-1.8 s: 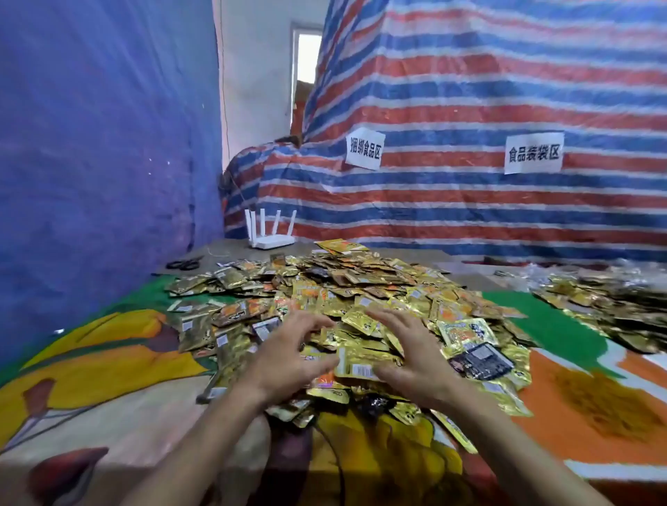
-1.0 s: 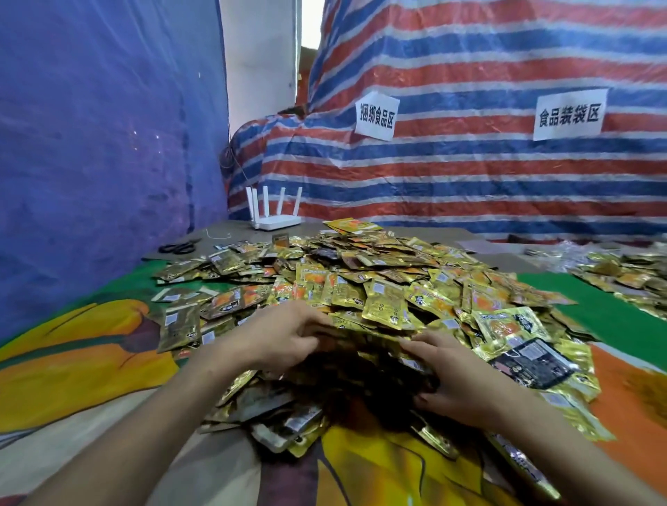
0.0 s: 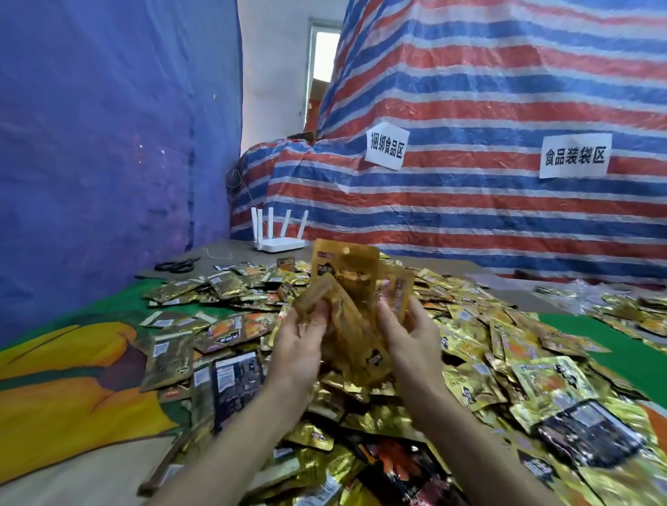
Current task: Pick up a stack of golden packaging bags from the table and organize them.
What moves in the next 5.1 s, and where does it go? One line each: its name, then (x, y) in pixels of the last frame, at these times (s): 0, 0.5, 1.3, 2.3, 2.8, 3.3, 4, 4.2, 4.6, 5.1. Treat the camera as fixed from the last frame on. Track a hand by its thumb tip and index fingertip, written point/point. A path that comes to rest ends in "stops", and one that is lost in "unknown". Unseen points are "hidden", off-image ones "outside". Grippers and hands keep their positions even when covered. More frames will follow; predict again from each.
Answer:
stack of golden snack packets: (352, 311) (358, 320) (382, 352) (365, 366) (356, 365) (369, 384) (360, 381) (358, 381) (362, 384) (354, 376)
thin yellow rubber band: hidden hidden hidden hidden (566, 332) (397, 348) (394, 361) (396, 356) (401, 358) (428, 348)
left hand: (323, 301)/(329, 301) (348, 314)/(349, 304) (403, 388)/(405, 356) (384, 379)/(402, 363) (383, 365)/(393, 339) (390, 391)/(412, 377) (374, 384)/(400, 366) (373, 385)/(398, 361) (377, 388)/(406, 371) (364, 368)/(395, 336)
right hand: (380, 301)/(377, 291) (353, 336)/(359, 311) (419, 306)/(370, 319) outside (567, 329)/(558, 332) (395, 342)/(392, 351) (402, 356)/(401, 362) (402, 351)/(402, 361) (405, 352)/(405, 357) (450, 337)/(443, 320)

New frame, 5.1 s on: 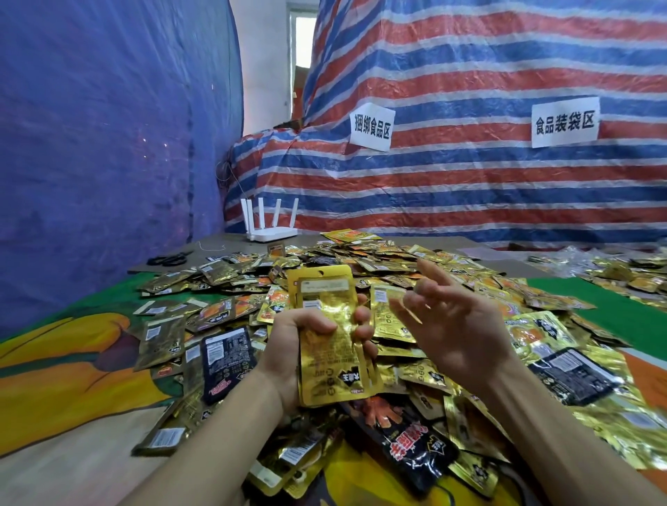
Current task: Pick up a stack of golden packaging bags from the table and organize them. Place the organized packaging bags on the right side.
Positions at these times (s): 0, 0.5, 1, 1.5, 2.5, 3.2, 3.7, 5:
stack of golden snack packets: (331, 334) (296, 311) (299, 304) (296, 294) (344, 312) (640, 304) hidden outside
thin yellow rubber band: (401, 303) (345, 321) (332, 320) (334, 307) hidden hidden hidden hidden
left hand: (339, 325)/(370, 295) (315, 298)/(325, 284) (311, 278)/(338, 275) (312, 276)/(334, 280) (343, 294)/(376, 284) (419, 349)/(428, 330) (418, 358)/(420, 349) (349, 279)/(355, 260)
right hand: (423, 291)/(413, 273) (343, 335)/(353, 283) (362, 334)/(324, 291) (322, 342)/(336, 280) (345, 326)/(349, 302) (625, 310)/(656, 310) (614, 312)/(646, 303) (466, 279)/(462, 277)

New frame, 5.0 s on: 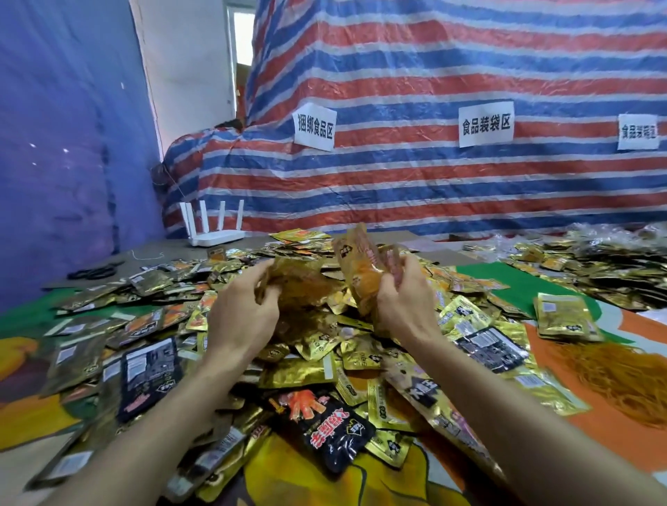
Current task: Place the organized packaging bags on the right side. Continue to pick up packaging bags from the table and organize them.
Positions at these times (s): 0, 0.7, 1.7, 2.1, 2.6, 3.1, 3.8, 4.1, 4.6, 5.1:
stack of golden snack packets: (302, 284) (262, 279) (287, 294) (287, 289) (289, 298) (290, 285) (302, 296) (314, 315) (320, 323) (303, 310)
left hand: (275, 278)/(281, 259) (240, 280)/(195, 275) (289, 294)/(283, 288) (308, 296)/(269, 271) (309, 303)/(302, 284) (316, 297)/(301, 271) (322, 319)/(307, 303) (334, 327)/(324, 258) (326, 342)/(347, 274) (319, 325)/(326, 255)
right hand: (386, 270)/(382, 268) (303, 271)/(286, 283) (294, 296)/(306, 256) (298, 279)/(304, 252) (295, 294)/(300, 257) (327, 271)/(302, 274) (306, 268)/(288, 282) (330, 269)/(318, 273) (600, 364)/(594, 363) (611, 339)/(609, 340)

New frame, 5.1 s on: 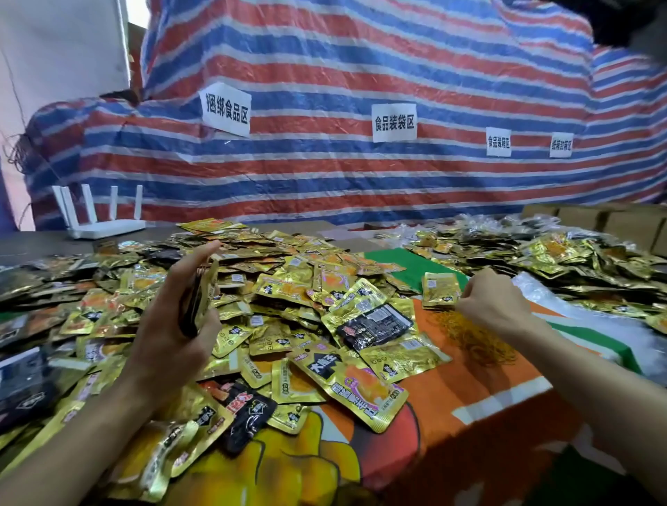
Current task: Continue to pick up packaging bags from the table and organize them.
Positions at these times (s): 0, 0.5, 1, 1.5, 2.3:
stack of golden snack packets: (200, 300) (176, 302) (180, 318) (180, 333) (142, 310)
thin yellow rubber band: (459, 308) (389, 277) (204, 293) (211, 305) (188, 306)
left hand: (220, 314)/(222, 244) (207, 296)/(199, 261) (194, 311)/(203, 315) (197, 315)/(207, 311) (146, 266)/(150, 261)
right hand: (467, 305)/(467, 306) (389, 269)/(387, 269) (202, 283)/(200, 286) (218, 299)/(217, 303) (195, 306)/(202, 272)

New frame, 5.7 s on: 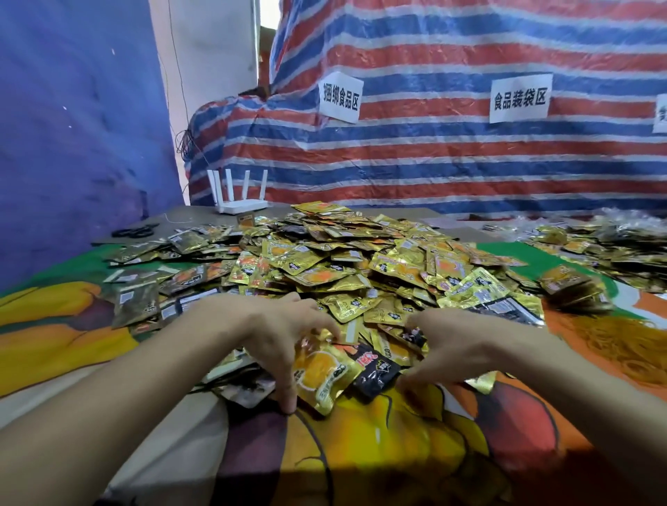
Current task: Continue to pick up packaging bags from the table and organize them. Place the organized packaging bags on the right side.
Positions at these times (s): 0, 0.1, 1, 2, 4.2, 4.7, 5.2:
stack of golden snack packets: (325, 373) (329, 367) (316, 269) (324, 272) hidden hidden (324, 280)
thin yellow rubber band: hidden hidden hidden hidden hidden (623, 323) (526, 280)
right hand: (391, 382)/(411, 334) (390, 386)/(406, 333) (412, 248)/(401, 249) (350, 237)/(346, 238) (635, 326)/(642, 323) (625, 324)/(637, 329) (520, 278)/(526, 279)

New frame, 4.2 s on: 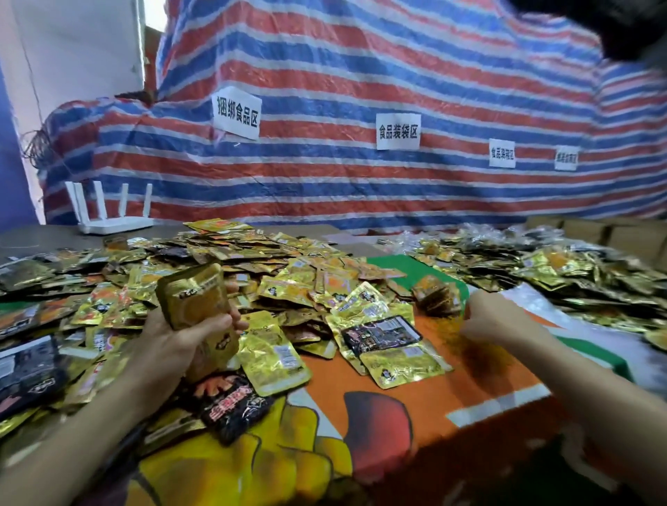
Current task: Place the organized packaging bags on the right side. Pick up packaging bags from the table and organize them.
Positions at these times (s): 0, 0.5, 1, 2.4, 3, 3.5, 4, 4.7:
stack of golden snack packets: hidden hidden (186, 315) (186, 324) (149, 302) (180, 304) (182, 311) (426, 257)
thin yellow rubber band: hidden (466, 323) (392, 294) (221, 299) (204, 309) (200, 309) hidden hidden
right hand: (474, 324)/(476, 322) (468, 323)/(476, 326) (388, 293)/(392, 293) (229, 293)/(232, 251) (186, 330)/(213, 266) (177, 338)/(194, 267) (199, 317)/(220, 302) (435, 255)/(449, 253)

